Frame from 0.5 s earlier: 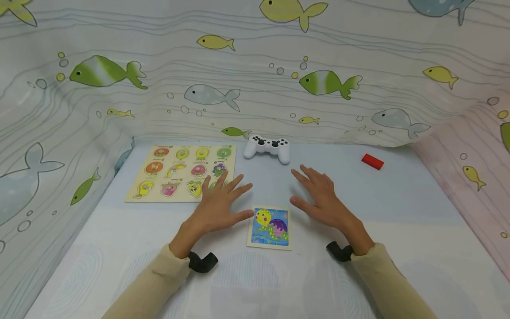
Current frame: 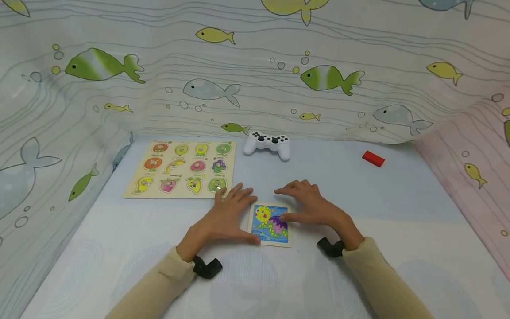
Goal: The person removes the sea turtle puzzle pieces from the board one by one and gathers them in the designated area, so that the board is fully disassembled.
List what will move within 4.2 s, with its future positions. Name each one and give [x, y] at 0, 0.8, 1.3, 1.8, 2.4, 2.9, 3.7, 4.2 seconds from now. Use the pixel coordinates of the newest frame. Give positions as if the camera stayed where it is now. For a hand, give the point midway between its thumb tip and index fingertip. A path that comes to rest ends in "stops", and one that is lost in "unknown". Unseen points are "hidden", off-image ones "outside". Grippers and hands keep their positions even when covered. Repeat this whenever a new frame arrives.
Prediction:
yellow and blue corner jigsaw piece: [261, 211] [261, 207] [266, 204] [269, 200] stops

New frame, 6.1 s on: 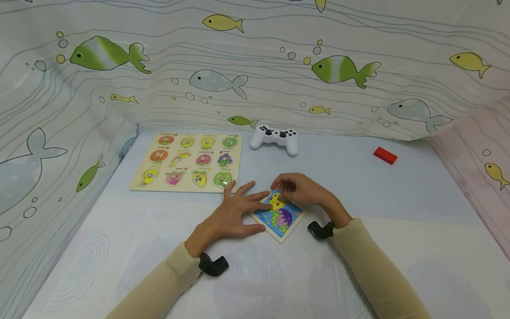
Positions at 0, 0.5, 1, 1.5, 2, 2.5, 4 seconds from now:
yellow and blue corner jigsaw piece: [276, 198] [276, 189] [275, 177] [271, 171] [273, 170] [271, 168] [268, 164]
right hand: [270, 194] [272, 188] [270, 173] [266, 167] [266, 171] [265, 168] [262, 164]

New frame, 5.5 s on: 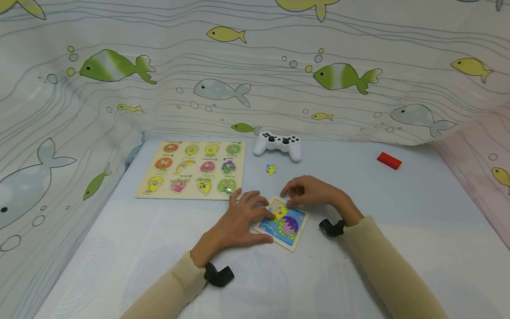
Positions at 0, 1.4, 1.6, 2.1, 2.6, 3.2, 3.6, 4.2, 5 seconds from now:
right hand: [280, 201] [280, 214] stops

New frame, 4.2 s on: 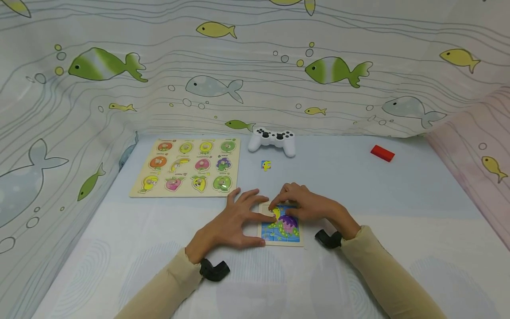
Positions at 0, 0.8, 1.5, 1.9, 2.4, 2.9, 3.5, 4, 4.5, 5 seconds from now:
yellow and blue edge jigsaw piece: [280, 212] [279, 210] [279, 211] [278, 209] [278, 203] [284, 191] [287, 174] stops
right hand: [274, 213] [274, 213] [272, 209] [276, 208] [276, 203] [282, 190] [287, 173] [285, 168] [284, 172] [284, 173]

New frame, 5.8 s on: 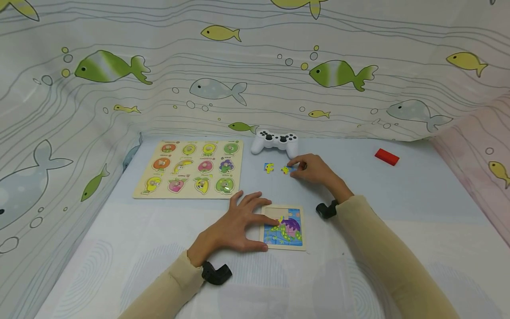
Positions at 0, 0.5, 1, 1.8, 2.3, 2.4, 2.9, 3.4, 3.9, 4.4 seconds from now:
right hand: [286, 171] [286, 169] [286, 168] [290, 184] [292, 196] [292, 198] [295, 204] [291, 212] [288, 221] [289, 222]

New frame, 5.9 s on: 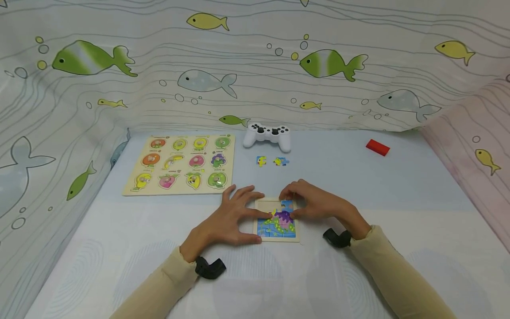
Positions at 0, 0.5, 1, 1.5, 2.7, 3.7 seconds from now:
blue and purple corner jigsaw piece: [287, 206] [286, 207] [286, 207] [286, 207] [288, 198] [295, 185]
right hand: [281, 210] [280, 210] [281, 209] [281, 207] [282, 199] [291, 186]

